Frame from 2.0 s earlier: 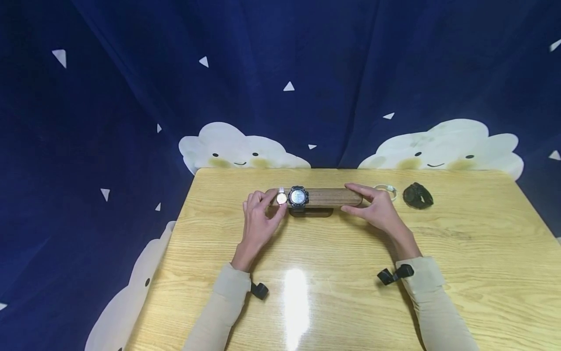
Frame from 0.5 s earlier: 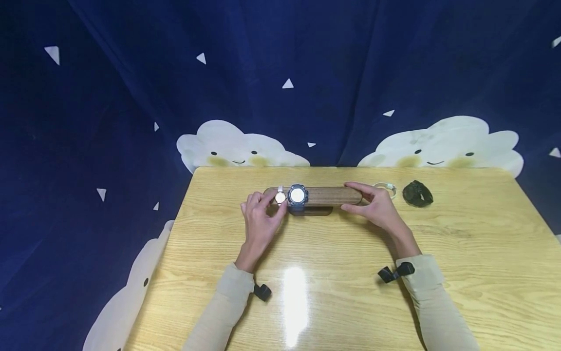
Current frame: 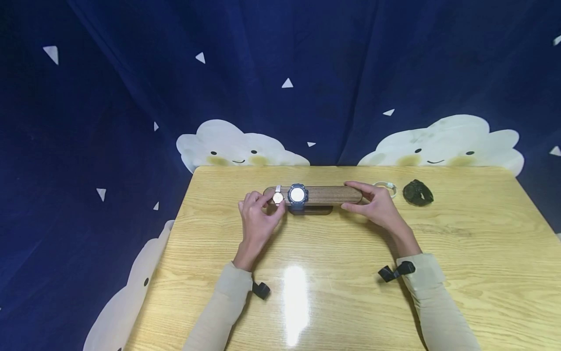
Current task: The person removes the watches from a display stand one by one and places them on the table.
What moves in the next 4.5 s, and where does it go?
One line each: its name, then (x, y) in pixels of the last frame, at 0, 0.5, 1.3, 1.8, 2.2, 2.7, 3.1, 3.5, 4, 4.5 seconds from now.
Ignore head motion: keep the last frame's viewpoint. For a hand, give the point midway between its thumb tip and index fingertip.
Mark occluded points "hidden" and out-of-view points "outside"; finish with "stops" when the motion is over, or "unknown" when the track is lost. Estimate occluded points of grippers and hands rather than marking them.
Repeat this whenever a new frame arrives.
small silver watch with white dial: (278, 197) (275, 197) (271, 196) (267, 196) (264, 195) (257, 193) (252, 193) (250, 194) stops
left hand: (282, 197) (279, 196) (275, 196) (271, 196) (267, 195) (261, 193) (255, 193) stops

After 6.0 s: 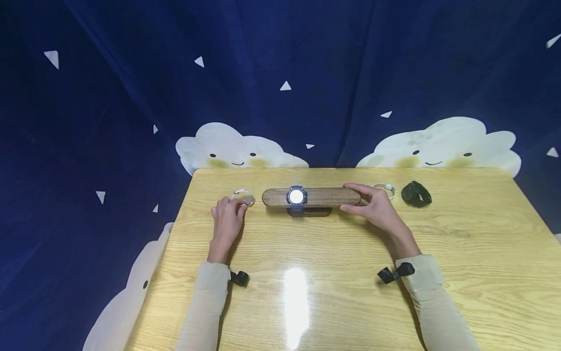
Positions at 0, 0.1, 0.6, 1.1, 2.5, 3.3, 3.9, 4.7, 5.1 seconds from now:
left hand: (248, 204) (249, 204) (250, 206) (250, 203) (285, 196) (297, 197) (299, 198) (296, 199) (293, 198)

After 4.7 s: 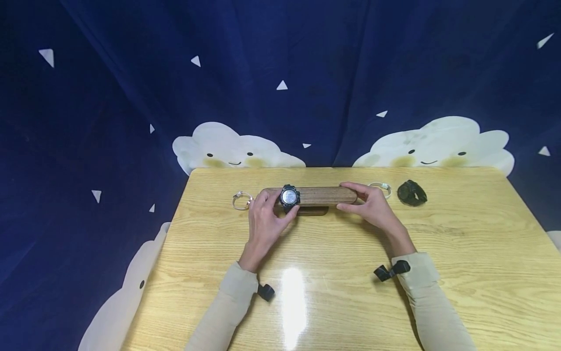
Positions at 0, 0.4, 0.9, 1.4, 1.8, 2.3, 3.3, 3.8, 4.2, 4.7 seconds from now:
black digital sports watch: (289, 197) (287, 197) (280, 197) (271, 196) (270, 197) (268, 196) (264, 197) (258, 198) (251, 197) (244, 197)
left hand: (293, 198) (290, 198) (284, 198) (275, 198) (274, 198) (272, 198) (268, 197) (261, 199) (254, 199) (246, 197)

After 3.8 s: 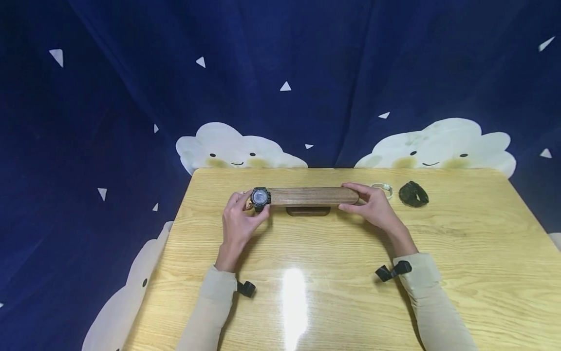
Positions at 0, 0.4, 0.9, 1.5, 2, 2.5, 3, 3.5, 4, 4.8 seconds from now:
black digital sports watch: (260, 198) (253, 197) (247, 196) (232, 195) (220, 196) (221, 199) stops
left hand: (263, 199) (256, 198) (249, 197) (235, 195) (223, 196) (225, 199) (224, 201) (227, 204) (224, 203) (227, 200)

